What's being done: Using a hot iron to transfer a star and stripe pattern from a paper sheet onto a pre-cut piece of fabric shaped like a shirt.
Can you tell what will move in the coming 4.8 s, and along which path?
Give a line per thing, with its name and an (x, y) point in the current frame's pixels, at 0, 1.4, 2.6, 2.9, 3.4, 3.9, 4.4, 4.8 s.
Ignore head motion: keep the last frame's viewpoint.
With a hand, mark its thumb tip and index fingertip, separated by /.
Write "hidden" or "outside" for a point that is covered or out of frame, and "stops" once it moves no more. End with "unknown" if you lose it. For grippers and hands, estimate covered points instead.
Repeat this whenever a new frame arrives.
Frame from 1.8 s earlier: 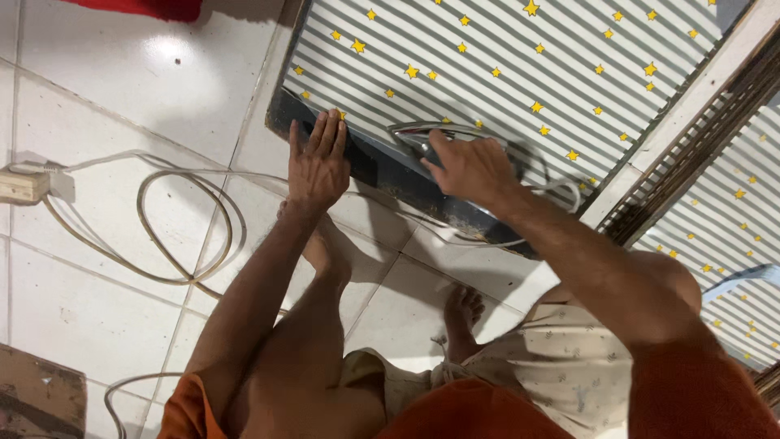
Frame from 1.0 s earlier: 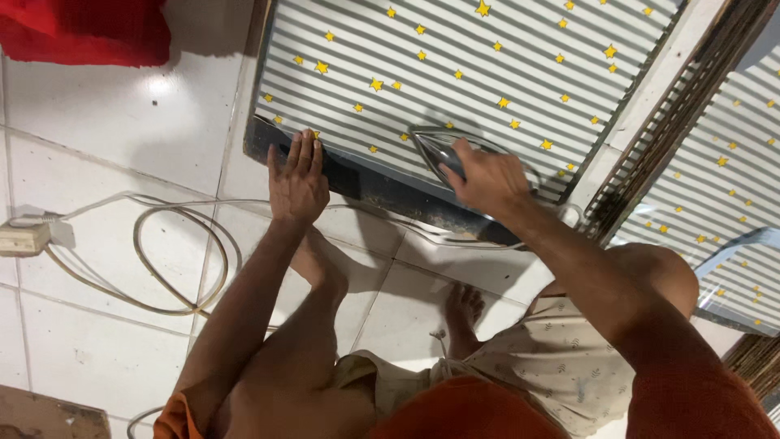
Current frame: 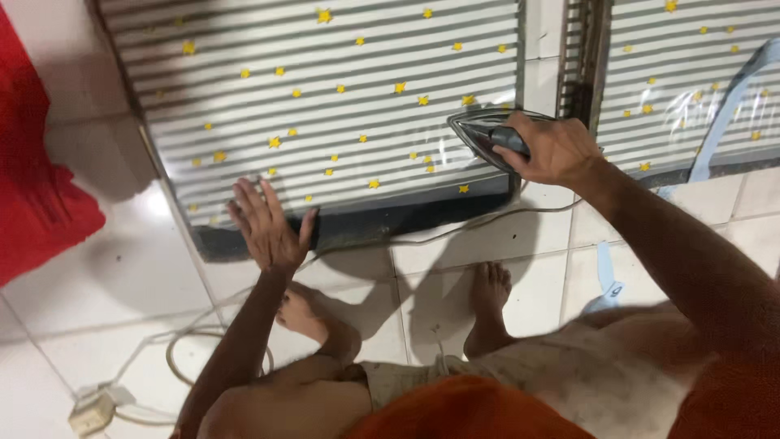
electric clothes iron: (502, 139) (461, 158) (441, 159) (491, 148) (500, 113) (478, 102) (484, 101) (534, 127)
left hand: (318, 210)/(264, 179) (360, 235)/(343, 209) (342, 231)/(338, 207) (341, 232)/(338, 208) (344, 231)/(338, 207) stops
right hand: (498, 149)/(509, 126) (444, 183)/(434, 150) (422, 183)/(424, 154) (472, 168)/(480, 145) (498, 111)/(515, 91) (475, 105)/(492, 87) (485, 101)/(504, 83) (532, 113)/(560, 97)

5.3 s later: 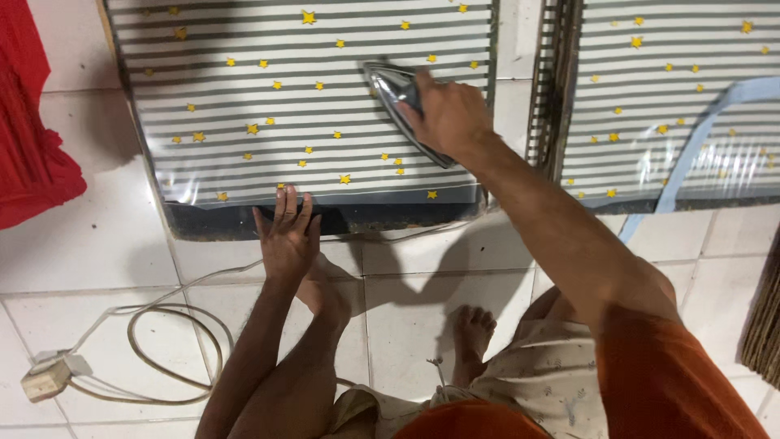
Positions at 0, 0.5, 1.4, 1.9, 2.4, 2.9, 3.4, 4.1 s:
electric clothes iron: (409, 110) (393, 106) (389, 108) (390, 107) (317, 96) (256, 70) (248, 72) (167, 24)
white iron power cord: (353, 240) (353, 240) (353, 240) (374, 309) (339, 307) (369, 268) stops
left hand: (318, 218)/(309, 196) (312, 208)/(306, 192) (484, 228)/(483, 183) (397, 313)/(364, 323) (253, 253)/(241, 248) (223, 162)/(170, 128) (222, 171)/(166, 136) (216, 168)/(162, 134)
right hand: (400, 104)/(423, 76) (385, 103)/(406, 81) (379, 103)/(399, 85) (378, 103)/(399, 80) (305, 90)/(324, 60) (246, 73)/(266, 37) (240, 67)/(258, 49) (128, 22)/outside

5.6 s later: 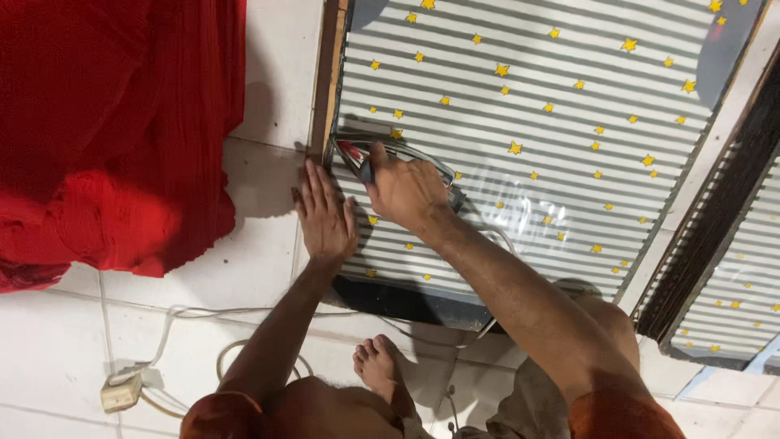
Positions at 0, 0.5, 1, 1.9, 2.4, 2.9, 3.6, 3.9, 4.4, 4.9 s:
electric clothes iron: (390, 168) (390, 90) (401, 83) (429, 2) outside outside outside outside outside outside
left hand: (348, 199)/(323, 167) (355, 201)/(328, 169) (371, 142)/(346, 107) (376, 138)/(360, 101) stops
right hand: (372, 187)/(380, 160) (375, 111)/(391, 68) (391, 90)/(395, 62) outside outside outside outside outside outside outside

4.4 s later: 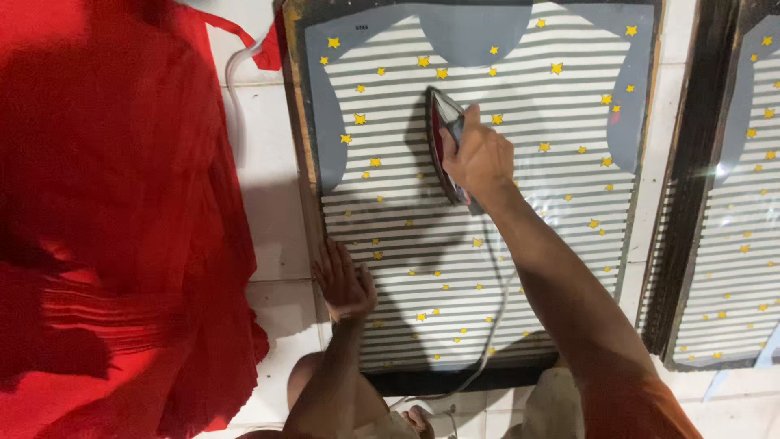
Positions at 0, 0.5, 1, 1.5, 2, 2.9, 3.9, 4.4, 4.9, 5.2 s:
electric clothes iron: (452, 146) (438, 90) (440, 144) (432, 179) (436, 182) (493, 160) (495, 159) (496, 125) (481, 129) (449, 97)
left hand: (363, 266)/(340, 243) (363, 266)/(341, 243) (364, 266)/(342, 243) (366, 264)/(342, 242) (365, 268)/(342, 245) (365, 269)/(343, 247) (421, 242)/(390, 219) stops
right hand: (444, 130)/(467, 120) (430, 71)/(455, 49) (433, 134)/(449, 124) (433, 182)/(445, 162) (435, 188)/(451, 158) (499, 141)/(526, 130) (500, 138)/(516, 128) (497, 101)/(520, 85) (475, 112)/(488, 99) (438, 75)/(455, 48)

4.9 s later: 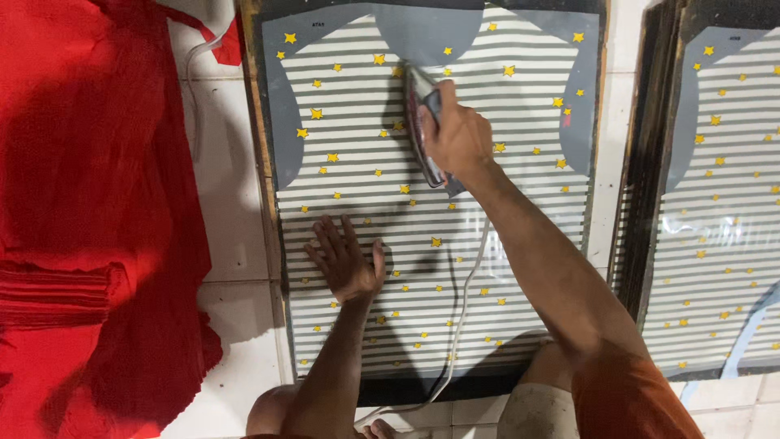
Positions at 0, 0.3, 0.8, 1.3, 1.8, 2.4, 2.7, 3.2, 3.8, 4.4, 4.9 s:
electric clothes iron: (433, 127) (402, 94) (447, 106) (524, 64) (537, 94) (598, 128) (632, 125) (591, 212) (583, 227) (536, 256) (578, 270)
left hand: (378, 243)/(342, 218) (379, 241)/(343, 218) (382, 242)/(344, 219) (382, 239)/(345, 217) (381, 239)/(346, 218) (385, 243)/(352, 217) (387, 244)/(353, 218) (390, 243)/(355, 217) (368, 247)/(339, 225) (440, 337)/(413, 312) (447, 339)/(417, 315)
right hand: (425, 109)/(439, 98) (390, 74)/(408, 49) (442, 96)/(460, 79) (512, 51)/(529, 45) (518, 87)/(532, 77) (571, 121)/(588, 111) (601, 115)/(618, 108) (565, 205)/(581, 197) (562, 191)/(588, 173) (515, 227)/(532, 205) (558, 224)/(572, 210)

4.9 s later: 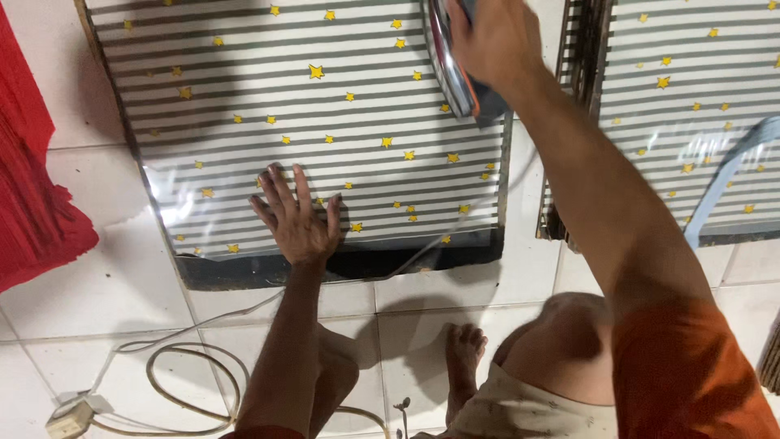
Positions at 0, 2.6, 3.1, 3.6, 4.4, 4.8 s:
electric clothes iron: (463, 55) (78, 337) (48, 349) (40, 364) (40, 364) hidden
board with star and stripe shirt panel: (319, 110) (319, 110) (320, 35) (326, 22) (318, 18) outside
left hand: (336, 198)/(295, 168) (459, 322)/(462, 329) (453, 318)/(456, 331) (203, 231)/(193, 218) (129, 202)/(127, 217) (144, 200)/(155, 210)
right hand: (460, 22)/(482, 5) (430, 253)/(418, 234) (500, 245)/(510, 226) (485, 221)/(515, 194) (520, 202)/(518, 192) (614, 218)/(592, 218)

